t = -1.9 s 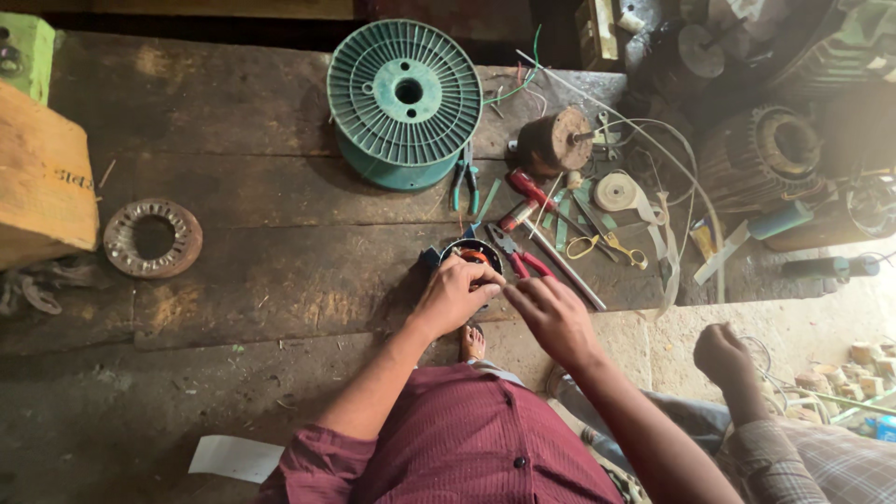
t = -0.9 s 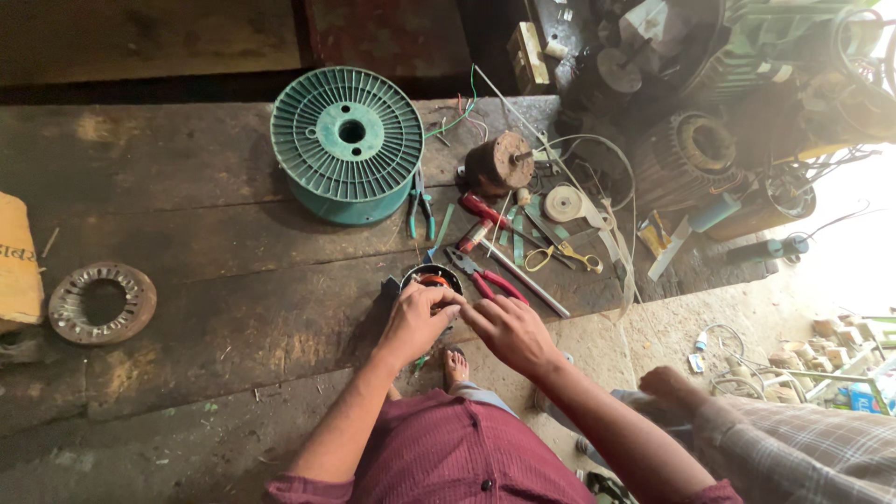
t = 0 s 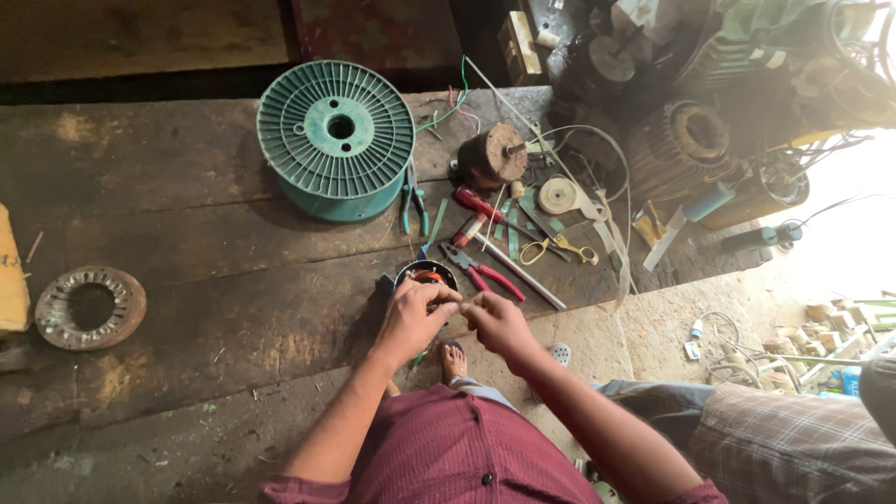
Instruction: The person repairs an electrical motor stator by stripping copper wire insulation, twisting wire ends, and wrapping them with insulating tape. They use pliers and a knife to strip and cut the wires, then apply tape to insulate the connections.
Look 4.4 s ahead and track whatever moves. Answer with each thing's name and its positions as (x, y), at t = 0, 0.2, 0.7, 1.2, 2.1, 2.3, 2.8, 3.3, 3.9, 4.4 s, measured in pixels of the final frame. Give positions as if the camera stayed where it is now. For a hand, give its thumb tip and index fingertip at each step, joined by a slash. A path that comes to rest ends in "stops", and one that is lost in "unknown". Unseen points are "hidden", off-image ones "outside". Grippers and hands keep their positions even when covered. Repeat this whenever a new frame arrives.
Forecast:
black motor stator with copper windings: (426, 290) (427, 290) (425, 290) (425, 291) (424, 287) (423, 285) (421, 285) (420, 285) (414, 287) (400, 289)
left hand: (454, 307)/(455, 299) (453, 309)/(453, 301) (452, 308)/(452, 296) (454, 308)/(455, 298) (454, 307)/(453, 299) (453, 305)/(451, 298) (451, 305)/(450, 297) (451, 307)/(451, 299) (452, 314)/(450, 290) (435, 325)/(430, 301)
right hand: (467, 306)/(470, 315) (499, 287)/(495, 286) (475, 325)/(453, 302) (464, 308)/(468, 307) (475, 307)/(480, 314) (479, 322)/(471, 308) (466, 304)/(469, 301) (479, 319)/(460, 303) (521, 282)/(528, 270) (535, 268)/(555, 245)

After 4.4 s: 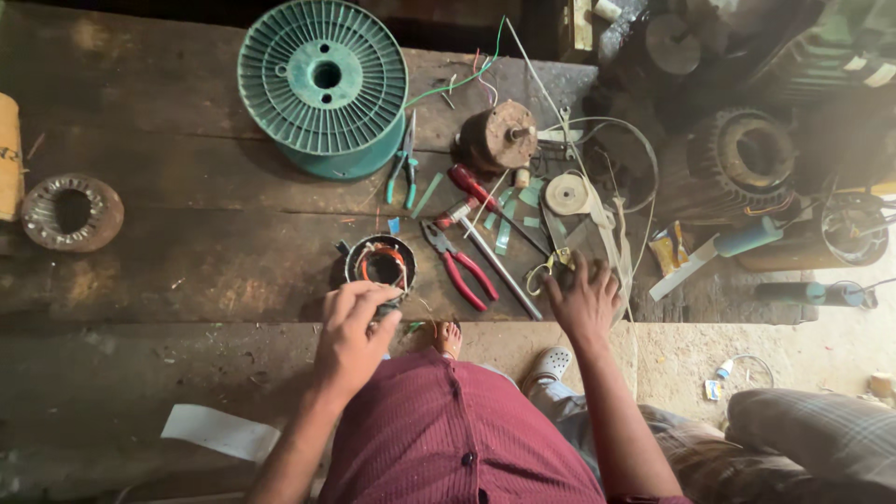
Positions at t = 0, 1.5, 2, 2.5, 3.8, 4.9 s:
scissors with brass handles: (561, 255) (591, 273) (516, 346) (500, 352) (576, 257) (540, 251)
red-handled pliers: (458, 265) (458, 265) (458, 265) (458, 265) (458, 265) (480, 334)
left hand: (395, 316)/(393, 290) (405, 305)/(399, 295) (404, 305)/(399, 298) (402, 292)/(397, 289) (293, 353)/(288, 344) (399, 291)/(406, 286)
right hand: (546, 276)/(576, 255) (594, 266)/(567, 290) (525, 378)/(543, 361) (500, 380)/(515, 364) (578, 288)/(589, 286) (475, 355)/(477, 343)

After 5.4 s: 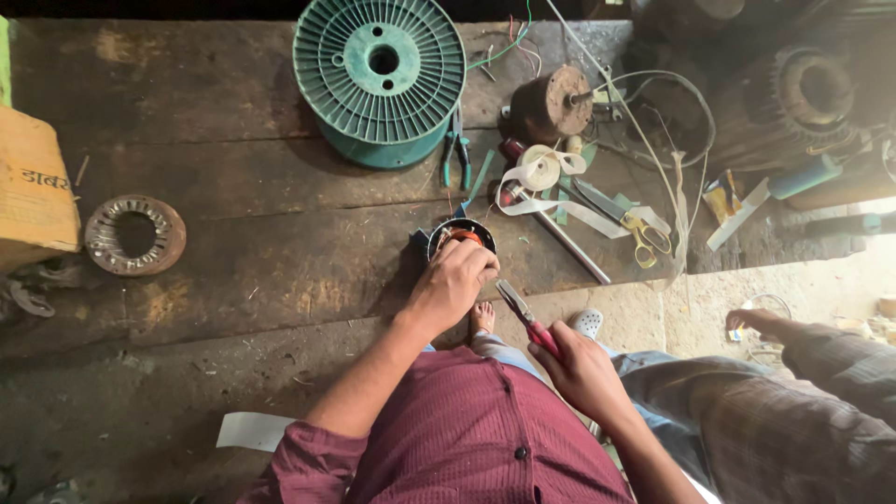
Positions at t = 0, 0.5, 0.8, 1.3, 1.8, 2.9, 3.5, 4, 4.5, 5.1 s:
black motor stator with copper windings: (461, 248) (464, 247) (466, 248) (465, 248) (464, 250) (456, 260) (446, 269) stops
red-handled pliers: (532, 323) (532, 317) (537, 325) (535, 324) (543, 329) (551, 264) (549, 259) (557, 265) stops
left hand: (495, 275)/(492, 269) (489, 270)/(490, 267) (481, 270)/(490, 271) (484, 274)/(491, 274) (484, 275)/(490, 273) (489, 301)/(432, 243) (460, 312)/(454, 269) (467, 310)/(458, 297) (468, 294)/(460, 288) (466, 292)/(461, 289)
right hand: (532, 350)/(557, 350) (532, 332)/(556, 332) (534, 351)/(545, 320) (533, 346)/(541, 318) (544, 348)/(562, 341) (555, 277)/(566, 273) (548, 274)/(551, 256) (483, 304)/(479, 291) (481, 291)/(475, 284) (483, 286)/(483, 276)

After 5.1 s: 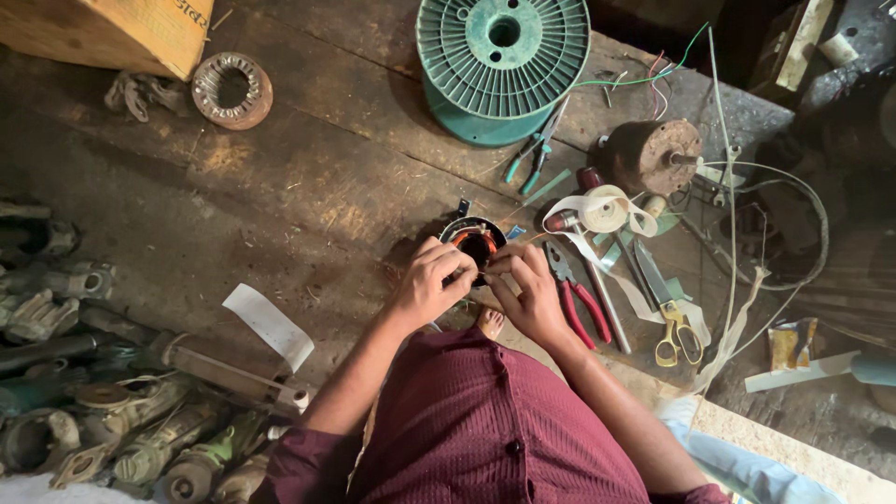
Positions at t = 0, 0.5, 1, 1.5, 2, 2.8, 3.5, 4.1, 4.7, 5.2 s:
left hand: (471, 277)/(467, 272) (473, 281)/(470, 274) (476, 280)/(473, 273) (474, 284)/(475, 274) (474, 277)/(476, 274) (481, 279)/(472, 264) (452, 284)/(468, 276) (454, 284)/(475, 286) (460, 307)/(465, 278) (455, 294)/(464, 277)
right hand: (490, 280)/(493, 270) (490, 281)/(494, 273) (488, 285)/(495, 270) (495, 291)/(497, 281) (497, 292)/(493, 279) (495, 280)/(495, 267) (497, 286)/(483, 280) (490, 273)/(482, 266) (490, 277)/(475, 267) (503, 301)/(481, 274)

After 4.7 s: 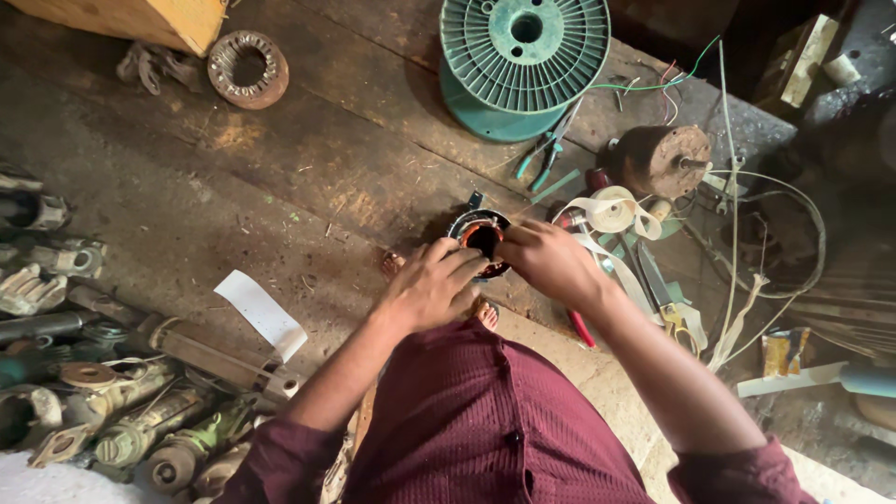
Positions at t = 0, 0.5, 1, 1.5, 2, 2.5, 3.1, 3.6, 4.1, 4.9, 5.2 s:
left hand: (475, 289)/(482, 261) (470, 276)/(480, 260) (472, 280)/(482, 262) (466, 280)/(483, 257) (469, 280)/(480, 259) (464, 286)/(474, 261) (493, 260)/(492, 248) (490, 257)/(488, 252) (489, 260)/(485, 254) (474, 278)/(489, 256) (472, 277)/(472, 257)
right hand: (507, 260)/(493, 249) (518, 284)/(499, 256) (523, 283)/(499, 257) (522, 288)/(502, 254) (516, 288)/(501, 256) (514, 292)/(516, 261) (523, 291)/(524, 275) (516, 273)/(508, 252) (515, 269)/(509, 253) (511, 285)/(503, 259) (512, 280)/(503, 258)

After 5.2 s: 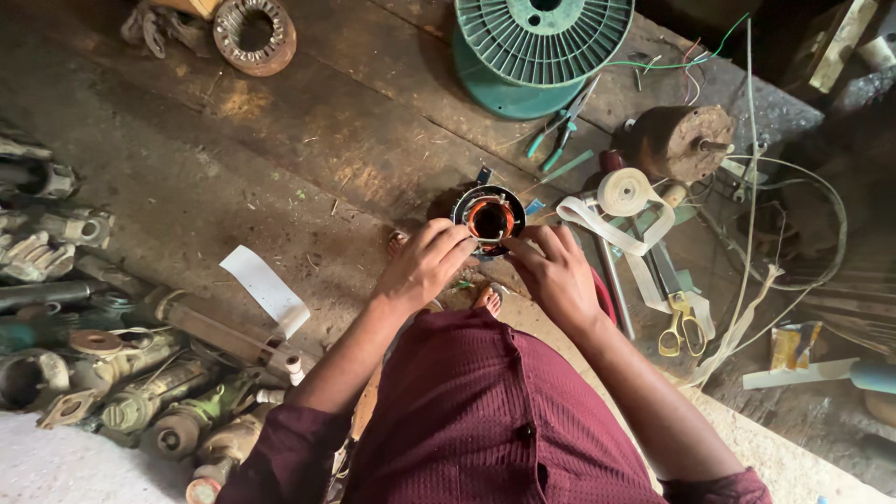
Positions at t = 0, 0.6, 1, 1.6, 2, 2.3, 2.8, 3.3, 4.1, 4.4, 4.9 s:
black motor stator with copper windings: (489, 220) (488, 221) (487, 223) (487, 223) (487, 222) (488, 219) (482, 223) (478, 215) (478, 199) stops
roll of white cloth tape: (624, 192) (624, 192) (624, 192) (624, 192) (624, 192) (624, 192) (624, 192) (624, 192) (624, 192) (624, 192) (666, 201)
left hand: (471, 258)/(472, 237) (464, 254)/(474, 237) (474, 269)/(479, 243) (473, 266)/(481, 235) (473, 265)/(478, 239) (472, 262)/(481, 237) (472, 218)/(470, 178) (478, 181)/(467, 167) (257, 187)/(243, 176) (276, 224)/(268, 214) (314, 173)/(310, 157)
right hand: (512, 262)/(504, 240) (509, 262)/(502, 238) (516, 258)/(497, 238) (512, 261)/(496, 239) (514, 259)/(494, 240) (508, 263)/(500, 236) (516, 286)/(520, 258) (547, 320)/(552, 301) (653, 189)/(649, 178) (652, 176)/(652, 172) (727, 216)/(734, 187)

